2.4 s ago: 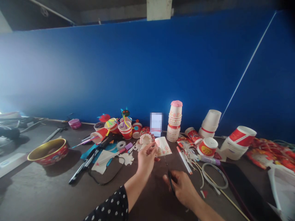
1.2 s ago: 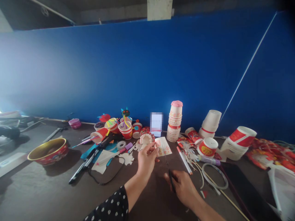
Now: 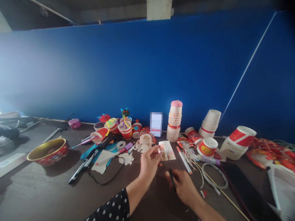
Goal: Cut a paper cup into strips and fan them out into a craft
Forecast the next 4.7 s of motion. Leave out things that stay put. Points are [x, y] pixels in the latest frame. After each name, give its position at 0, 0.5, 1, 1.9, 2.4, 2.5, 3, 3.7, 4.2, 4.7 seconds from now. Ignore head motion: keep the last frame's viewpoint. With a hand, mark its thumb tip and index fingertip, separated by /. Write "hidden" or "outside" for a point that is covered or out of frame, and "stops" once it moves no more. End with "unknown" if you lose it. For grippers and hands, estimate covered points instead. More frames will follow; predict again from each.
patterned white paper cup cut into strips: [167, 150] [167, 150] [167, 150] [170, 149] [161, 154] [162, 154] [160, 155] [157, 152] [153, 149] [157, 151]
black-handled scissors: [171, 171] [171, 171] [171, 171] [172, 170] [169, 175] [169, 174] [169, 175] [167, 174] [166, 176] [166, 178]
left hand: [164, 152]/[161, 146] [163, 152]/[160, 146] [163, 152]/[160, 146] [158, 147]/[157, 153] [152, 144]/[162, 144] [153, 145]/[163, 146] [155, 147]/[162, 147] [152, 142]/[158, 143] [148, 140]/[153, 139] [152, 143]/[157, 141]
right hand: [164, 173]/[171, 185] [165, 171]/[172, 185] [166, 171]/[172, 184] [167, 170]/[172, 184] [164, 178]/[170, 190] [165, 177]/[169, 191] [164, 177]/[169, 191] [164, 177]/[168, 192] [160, 183]/[169, 194] [159, 180]/[171, 191]

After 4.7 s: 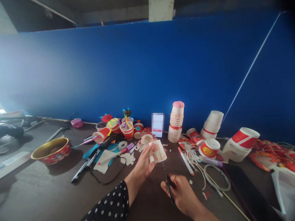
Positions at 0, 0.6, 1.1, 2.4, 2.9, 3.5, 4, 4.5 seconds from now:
left hand: [154, 144]/[158, 141] [154, 144]/[160, 143] [154, 144]/[157, 140] [159, 146]/[159, 140] [158, 146]/[158, 140] [158, 146]/[158, 139] [155, 145]/[158, 139] [153, 143]/[156, 140]

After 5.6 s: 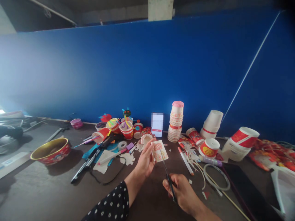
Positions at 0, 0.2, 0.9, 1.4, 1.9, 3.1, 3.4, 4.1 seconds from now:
left hand: [153, 144]/[154, 138] [154, 144]/[155, 138] [155, 143]/[155, 138] [155, 144]/[155, 139] [157, 145]/[158, 142] [157, 146]/[159, 143] [157, 146]/[158, 143] [154, 143]/[155, 140]

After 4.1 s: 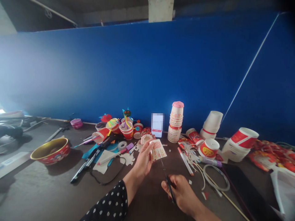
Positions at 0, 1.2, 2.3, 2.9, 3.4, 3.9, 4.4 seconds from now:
patterned white paper cup cut into strips: [158, 150] [161, 151] [161, 153] [163, 155] [163, 154] [162, 154] [159, 151]
left hand: [154, 143]/[155, 140] [156, 144]/[156, 140] [157, 144]/[157, 142] [160, 146]/[160, 144] [159, 145]/[159, 143] [158, 145]/[158, 144] [154, 142]/[155, 141]

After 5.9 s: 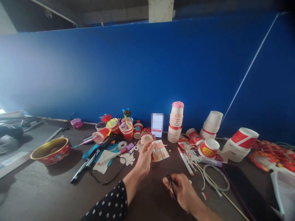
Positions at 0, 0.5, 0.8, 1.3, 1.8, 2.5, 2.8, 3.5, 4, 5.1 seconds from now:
patterned white paper cup cut into strips: [160, 151] [163, 155] [163, 155] [163, 155] [163, 155] [157, 150] [162, 154] [165, 163] [168, 170] [170, 179]
black-handled scissors: [168, 176] [169, 174] [169, 174] [170, 174] [170, 174] [180, 166] [184, 171] [189, 170] [182, 168] [183, 168]
white marker with red cap: [185, 161] [185, 161] [185, 161] [185, 161] [185, 161] [185, 161] [182, 157] [181, 159] [179, 157] [179, 157]
left hand: [156, 143]/[156, 141] [159, 145]/[159, 145] [159, 146]/[159, 145] [159, 145]/[159, 145] [159, 145]/[159, 146] [153, 141]/[153, 142] [159, 146]/[159, 142] [162, 154]/[166, 151] [167, 161]/[171, 155] [171, 172]/[172, 164]
right hand: [162, 180]/[171, 191] [162, 178]/[172, 190] [163, 177]/[172, 191] [163, 177]/[171, 190] [163, 177]/[171, 191] [180, 174]/[186, 176] [189, 179]/[189, 169] [199, 180]/[190, 164] [186, 173]/[184, 165] [182, 147]/[180, 145]

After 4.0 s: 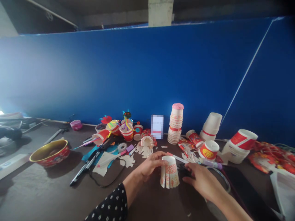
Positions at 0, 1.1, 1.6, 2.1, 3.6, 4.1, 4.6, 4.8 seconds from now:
patterned white paper cup cut into strips: [169, 172] [171, 181] [171, 179] [171, 176] [173, 180] [169, 187] [171, 191] [172, 190]
red and white fringed cup bottom: [185, 147] [186, 145] [191, 145] [189, 148] stops
left hand: [168, 163]/[171, 157] [172, 174]/[173, 165] [172, 173]/[172, 164] [171, 170]/[171, 162] [168, 159]/[172, 161] [170, 167]/[170, 177] [171, 177]/[170, 177] [171, 178]/[172, 171]
right hand: [187, 175]/[185, 167] [182, 149]/[180, 146] [193, 145]/[196, 144] [195, 146]/[195, 146] [177, 165]/[171, 164] [176, 172]/[172, 167] [176, 174]/[173, 167] [176, 175]/[173, 166]

